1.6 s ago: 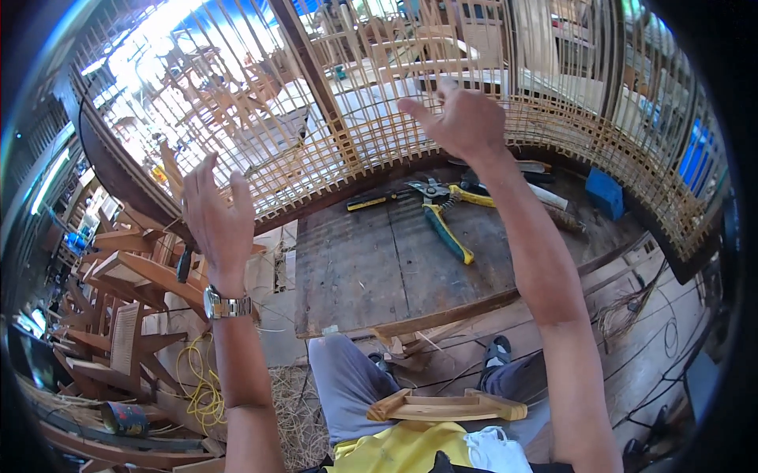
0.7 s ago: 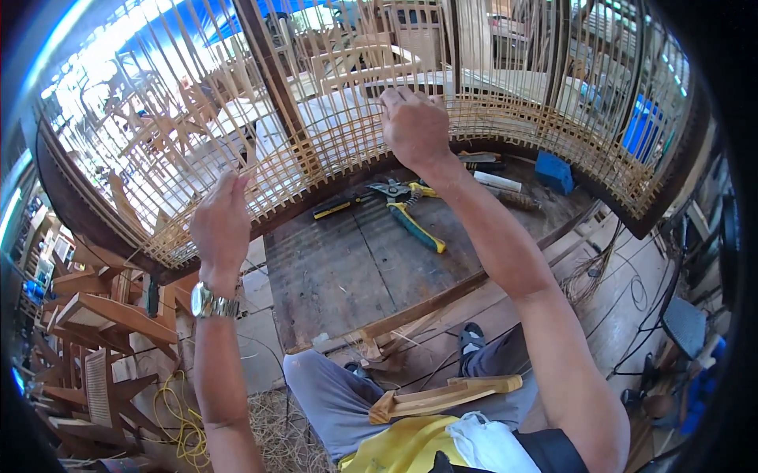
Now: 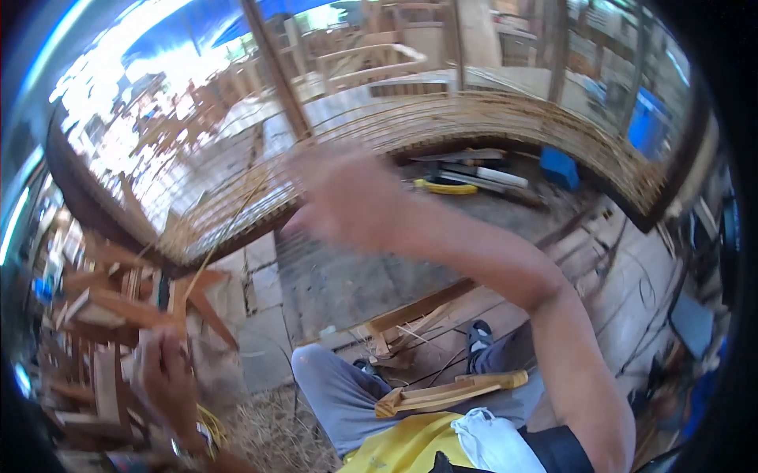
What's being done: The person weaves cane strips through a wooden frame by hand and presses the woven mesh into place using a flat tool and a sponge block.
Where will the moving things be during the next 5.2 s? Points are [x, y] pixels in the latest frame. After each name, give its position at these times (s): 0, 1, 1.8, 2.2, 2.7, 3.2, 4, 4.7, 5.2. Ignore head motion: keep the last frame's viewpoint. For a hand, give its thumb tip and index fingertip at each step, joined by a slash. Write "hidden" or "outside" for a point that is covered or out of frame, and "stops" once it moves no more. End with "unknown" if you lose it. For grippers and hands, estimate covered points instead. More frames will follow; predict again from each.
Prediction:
thin cane strip: [225, 233] [307, 100] [319, 105] [322, 108] [322, 112] [313, 125] [304, 117] stops
left hand: [167, 337]/[166, 337] [286, 120]/[281, 120] [292, 115]/[287, 122] [291, 116]/[289, 120] [289, 117]/[289, 122] [283, 124]/[274, 123] [278, 114]/[273, 117] [286, 126]/[278, 126] [283, 129]/[287, 131]
right hand: [289, 228]/[296, 174] [327, 95]/[330, 89] [346, 116]/[348, 113] [355, 114]/[355, 111] [354, 118]/[355, 117] [337, 118]/[346, 116] [330, 119]/[333, 116] [340, 120]/[343, 118] [341, 119]/[345, 118]

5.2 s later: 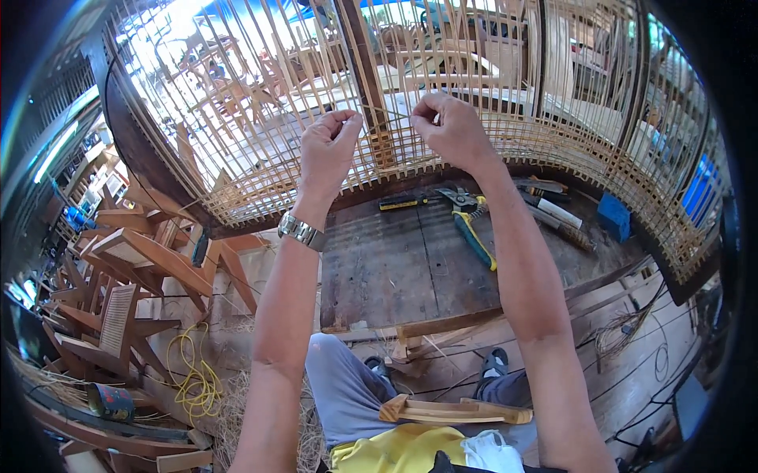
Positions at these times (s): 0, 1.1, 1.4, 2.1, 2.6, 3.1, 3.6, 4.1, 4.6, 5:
thin cane strip: [385, 111] [377, 108] [366, 108] [358, 109] [361, 109] [359, 109] [361, 110] [354, 109] [350, 109] [320, 135]
left hand: [357, 117]/[360, 119] [348, 120]/[347, 123] [345, 120]/[343, 121] [329, 122]/[328, 123] [320, 120]/[323, 124] [325, 116]/[324, 116] [326, 119]/[326, 122] [312, 121]/[309, 120] [310, 119]/[322, 119] [260, 157]/[261, 158]
right hand: [416, 119]/[420, 119] [408, 117]/[413, 117] [392, 115]/[396, 112] [386, 111]/[389, 108] [403, 115]/[405, 115] [404, 119]/[405, 118] [404, 119]/[406, 120] [396, 117]/[400, 115] [384, 114]/[389, 105] [382, 117]/[414, 109]

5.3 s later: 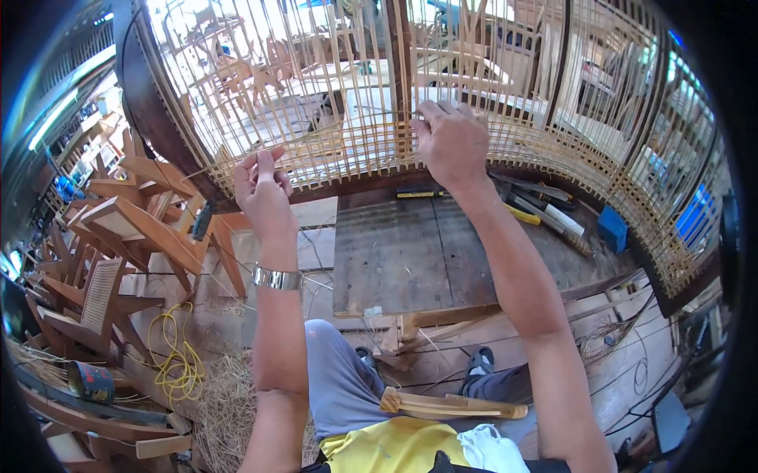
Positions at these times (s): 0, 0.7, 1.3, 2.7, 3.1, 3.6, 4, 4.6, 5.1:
thin cane strip: [343, 124] [281, 150] [247, 146] [375, 109] [360, 110] [360, 110] [351, 108] [342, 106] [331, 109]
left hand: [261, 152]/[265, 155] [159, 208]/[163, 210] [134, 144]/[146, 125] [342, 110]/[339, 119] [322, 115]/[322, 114] [325, 116]/[327, 119] [312, 122]/[313, 119] [303, 120]/[303, 119] [300, 122]/[302, 122]
right hand: [411, 121]/[421, 109] [410, 124]/[416, 118] [336, 110]/[328, 100] [412, 119]/[415, 121] [394, 120]/[395, 117] [399, 123]/[400, 120] [387, 115]/[387, 111] [382, 113]/[382, 108] [367, 110]/[370, 106]

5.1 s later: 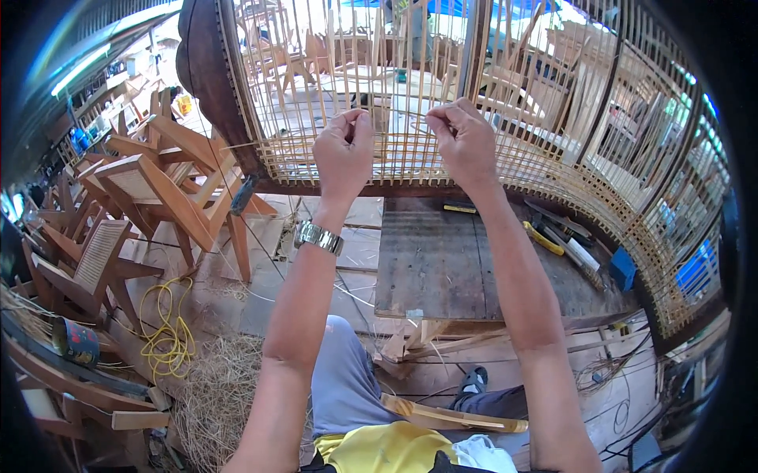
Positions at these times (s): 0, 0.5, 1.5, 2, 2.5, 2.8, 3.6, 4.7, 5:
thin cane strip: [397, 111] [399, 111] [386, 109] [382, 110] [382, 121] [344, 125] [300, 139] [348, 115] [348, 114]
left hand: [364, 117]/[363, 117] [361, 109]/[358, 111] [343, 116]/[349, 118] [335, 116]/[336, 113] [329, 103]/[330, 105] [275, 143]/[275, 147] [201, 153]/[207, 152] [325, 112]/[324, 111] [327, 112]/[328, 116]
right hand: [431, 120]/[434, 117] [440, 124]/[444, 125] [426, 118]/[432, 117] [428, 117]/[433, 117] [419, 127]/[422, 121] [412, 125]/[416, 120] [389, 114]/[403, 106] [366, 113]/[372, 109] [372, 116]/[375, 116]

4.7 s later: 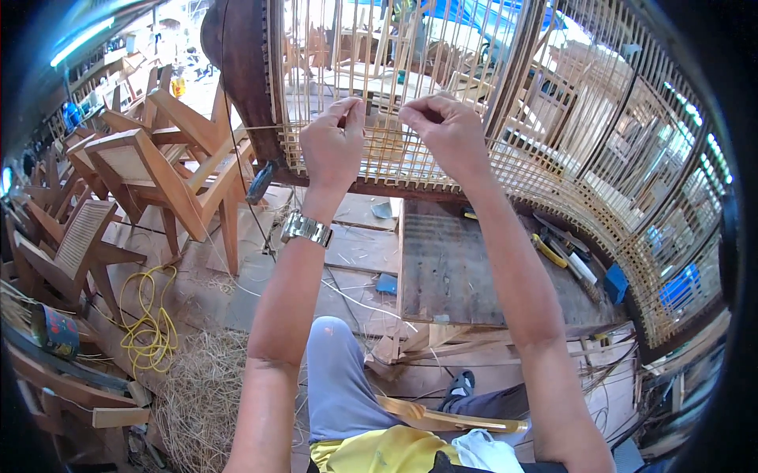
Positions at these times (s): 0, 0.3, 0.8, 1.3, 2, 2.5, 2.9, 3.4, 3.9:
thin cane strip: [383, 111] [382, 110] [369, 105] [364, 109] [365, 109] [351, 110] [348, 108] [347, 111] [339, 109]
left hand: [359, 104]/[355, 103] [361, 105]/[359, 109] [348, 109]/[345, 111] [339, 110]/[338, 113] [332, 109]/[329, 108] [317, 109]/[314, 109] [315, 113]/[316, 113] [310, 109]/[305, 107] [309, 106]/[310, 108]
right hand: [404, 112]/[408, 109] [409, 117]/[411, 117] [392, 115]/[395, 113] [392, 112]/[394, 112] [400, 116]/[403, 117] [384, 116]/[390, 116] [378, 109]/[380, 111] [385, 118]/[388, 120] [368, 112]/[372, 104]

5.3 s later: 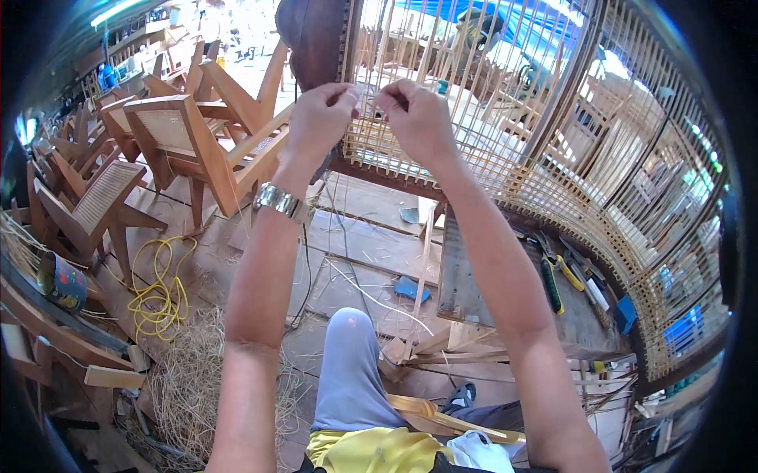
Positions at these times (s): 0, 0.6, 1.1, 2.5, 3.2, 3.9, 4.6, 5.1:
thin cane strip: [368, 95] [352, 97] [370, 94] [366, 99] [359, 99] [364, 88] [359, 101] [363, 102]
left hand: [353, 91]/[352, 91] [354, 110]/[357, 110] [364, 96]/[364, 96] [363, 100]/[362, 101] [346, 95]/[344, 94] [353, 82]/[346, 83] [345, 101]/[338, 96] [348, 99]/[343, 96]
right hand: [379, 97]/[386, 96] [364, 112]/[359, 100] [380, 86]/[383, 82] [380, 95]/[385, 95] [382, 102]/[389, 98] [380, 98]/[382, 93] [379, 107]/[381, 101] [383, 109]/[382, 101]

